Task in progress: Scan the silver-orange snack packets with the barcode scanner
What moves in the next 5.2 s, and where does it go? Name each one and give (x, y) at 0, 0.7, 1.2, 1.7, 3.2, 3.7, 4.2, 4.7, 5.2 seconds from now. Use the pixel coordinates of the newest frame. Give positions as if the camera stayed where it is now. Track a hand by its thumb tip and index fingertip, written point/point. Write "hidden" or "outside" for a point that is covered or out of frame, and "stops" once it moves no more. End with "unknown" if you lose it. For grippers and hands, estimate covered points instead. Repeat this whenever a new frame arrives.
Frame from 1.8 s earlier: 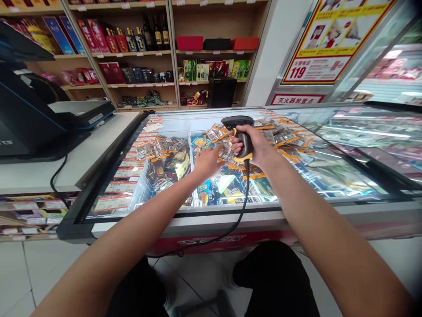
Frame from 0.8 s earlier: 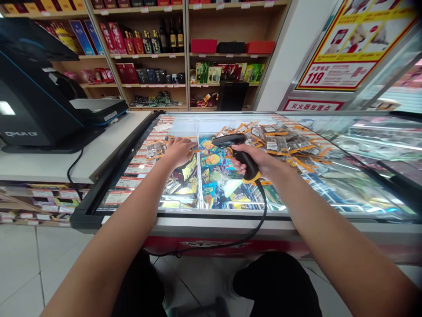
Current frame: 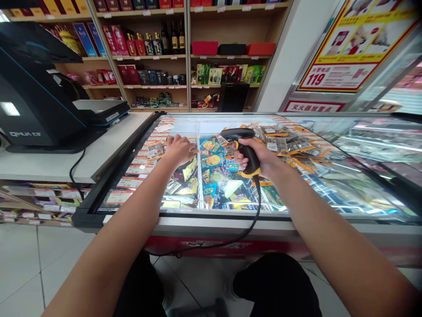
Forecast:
black and yellow barcode scanner: (245, 148) (256, 140) (248, 150) (242, 157) (250, 146) (248, 148) (260, 137) (266, 135) (248, 149)
silver-orange snack packet: hidden (233, 150) (206, 151) (202, 151) hidden hidden hidden hidden hidden
silver-orange snack packet: hidden hidden hidden hidden (211, 141) (211, 142) (187, 146) hidden hidden
silver-orange snack packet: hidden hidden hidden hidden hidden hidden hidden (230, 138) (212, 145)
left hand: (192, 153)/(194, 148) (234, 169)/(237, 154) (201, 159)/(205, 153) (197, 158)/(197, 154) (222, 168)/(220, 154) (224, 171)/(221, 157) (202, 151)/(194, 150) (235, 146)/(222, 143) (208, 146)/(207, 140)
right hand: (236, 141)/(239, 145) (248, 133)/(249, 137) (236, 144)/(242, 149) (229, 151)/(237, 159) (239, 140)/(242, 145) (236, 143)/(240, 148) (251, 130)/(252, 135) (258, 128)/(260, 132) (237, 145)/(241, 150)

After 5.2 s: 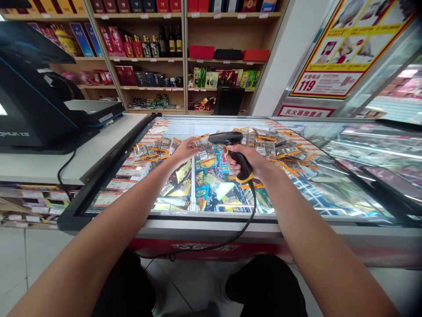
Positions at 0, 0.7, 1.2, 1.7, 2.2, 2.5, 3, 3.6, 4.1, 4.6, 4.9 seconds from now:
black and yellow barcode scanner: (236, 152) (235, 152) (258, 137) (246, 147) (236, 154) (248, 144) (265, 134) (250, 142) (234, 157) stops
silver-orange snack packet: (203, 148) (194, 151) (188, 152) (182, 152) (182, 152) (182, 152) (182, 152) hidden hidden hidden hidden
silver-orange snack packet: hidden hidden hidden (217, 158) (207, 157) (188, 165) (174, 173) hidden hidden hidden hidden
silver-orange snack packet: hidden hidden hidden hidden hidden hidden (238, 175) (202, 171) (202, 171) (207, 165) (205, 161)
left hand: (200, 149)/(200, 143) (191, 149)/(190, 143) (199, 148)/(197, 135) (223, 179)/(222, 160) (226, 181)/(219, 160) (214, 167)/(202, 159) (244, 198)/(249, 180) (205, 145)/(208, 140) (204, 179)/(199, 164) (207, 173)/(205, 155) (205, 161)/(201, 152)
right hand: (226, 148)/(229, 153) (226, 148)/(229, 154) (251, 128)/(251, 133) (237, 138)/(239, 146) (226, 144)/(231, 152) (241, 132)/(241, 140) (264, 123)/(260, 129) (246, 130)/(243, 139) (226, 149)/(228, 158) stops

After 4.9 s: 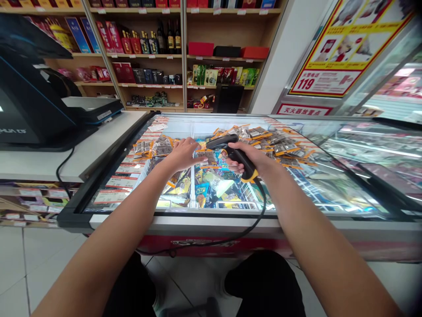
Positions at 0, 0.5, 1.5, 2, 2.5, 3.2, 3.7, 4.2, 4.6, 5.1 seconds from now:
black and yellow barcode scanner: (234, 152) (234, 154) (253, 139) (251, 139) (240, 145) (241, 147) (236, 152) (236, 152) (262, 135) (259, 134)
silver-orange snack packet: hidden hidden (225, 156) (209, 157) (214, 149) (212, 155) (211, 156) (210, 156) (201, 156) (191, 156)
left hand: (205, 159)/(201, 149) (195, 163)/(197, 164) (232, 176)/(230, 165) (223, 170)/(216, 162) (215, 166)/(212, 155) (211, 162)/(212, 154) (224, 181)/(218, 164) (227, 183)/(218, 164) (223, 171)/(219, 158) (235, 185)/(239, 174)
right hand: (226, 144)/(228, 155) (224, 142)/(225, 154) (249, 123)/(248, 134) (247, 126)/(246, 136) (235, 131)/(233, 141) (234, 136)/(236, 146) (228, 142)/(230, 152) (227, 142)/(230, 152) (261, 118)/(255, 130) (260, 119)/(255, 131)

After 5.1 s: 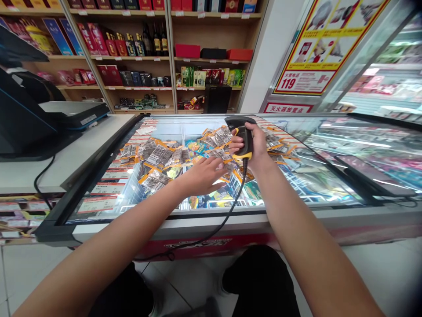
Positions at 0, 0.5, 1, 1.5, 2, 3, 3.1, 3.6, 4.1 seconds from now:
black and yellow barcode scanner: (244, 133) (235, 142) (230, 151) (230, 151) (233, 146) (239, 139) (250, 133) (250, 133) (246, 134)
silver-orange snack packet: (220, 160) (217, 164) (212, 166) (212, 165) (196, 157) (189, 156) (189, 156) (192, 157) hidden
silver-orange snack packet: hidden hidden hidden hidden hidden hidden hidden (231, 162) (217, 157)
left hand: (225, 184)/(228, 173) (222, 183)/(222, 167) (218, 179)/(215, 157) (218, 177)/(213, 156) (210, 171)/(201, 159) (214, 172)/(199, 158) (220, 179)/(214, 162) (237, 199)/(236, 175) (214, 167)/(212, 161)
right hand: (244, 119)/(240, 130) (229, 131)/(229, 141) (220, 144)/(224, 152) (220, 143)/(224, 151) (224, 136)/(228, 144) (236, 126)/(233, 136) (246, 119)/(243, 130) (249, 122)/(248, 126) (241, 120)/(236, 132)

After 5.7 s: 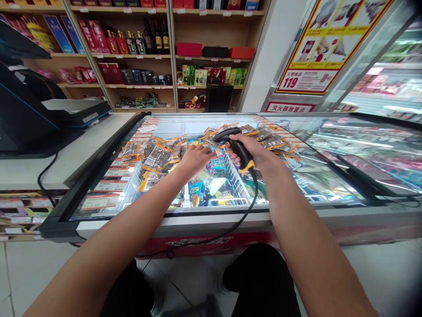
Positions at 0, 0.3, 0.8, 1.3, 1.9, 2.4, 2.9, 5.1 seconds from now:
black and yellow barcode scanner: (236, 144) (233, 150) (233, 150) (233, 150) (257, 117) (250, 128) (238, 146) (242, 144)
silver-orange snack packet: (206, 148) (199, 154) (197, 150) (196, 148) hidden hidden hidden hidden
silver-orange snack packet: hidden hidden hidden hidden hidden (223, 136) (200, 150) (206, 144)
left hand: (206, 158)/(215, 155) (198, 157)/(201, 152) (196, 156)/(201, 144) (195, 157)/(200, 143) (211, 162)/(211, 150) (223, 149)/(222, 132) (206, 154)/(201, 145) (204, 152)/(209, 145)
right hand: (228, 137)/(232, 141) (222, 141)/(227, 148) (222, 143)/(228, 150) (223, 141)/(226, 151) (256, 102)/(252, 115) (247, 114)/(242, 126) (228, 137)/(232, 144) (231, 137)/(232, 146)

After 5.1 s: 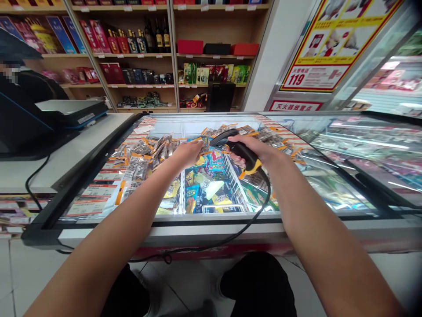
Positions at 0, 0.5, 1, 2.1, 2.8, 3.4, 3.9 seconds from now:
black and yellow barcode scanner: (237, 147) (255, 128) (253, 129) (223, 147) (222, 154) (245, 131) (231, 147)
silver-orange snack packet: hidden hidden (216, 138) (183, 153) (183, 154) hidden hidden
silver-orange snack packet: hidden hidden hidden hidden hidden (207, 143) (199, 145)
left hand: (199, 154)/(204, 146) (201, 148)/(200, 141) (209, 147)/(208, 140) (179, 164)/(183, 153) (180, 163)/(185, 154) (194, 160)/(192, 147) (199, 164)/(204, 154)
right hand: (225, 140)/(227, 149) (253, 114)/(250, 126) (249, 113)/(246, 126) (218, 137)/(216, 144) (213, 146)/(215, 156) (244, 118)/(239, 128) (222, 138)/(225, 148)

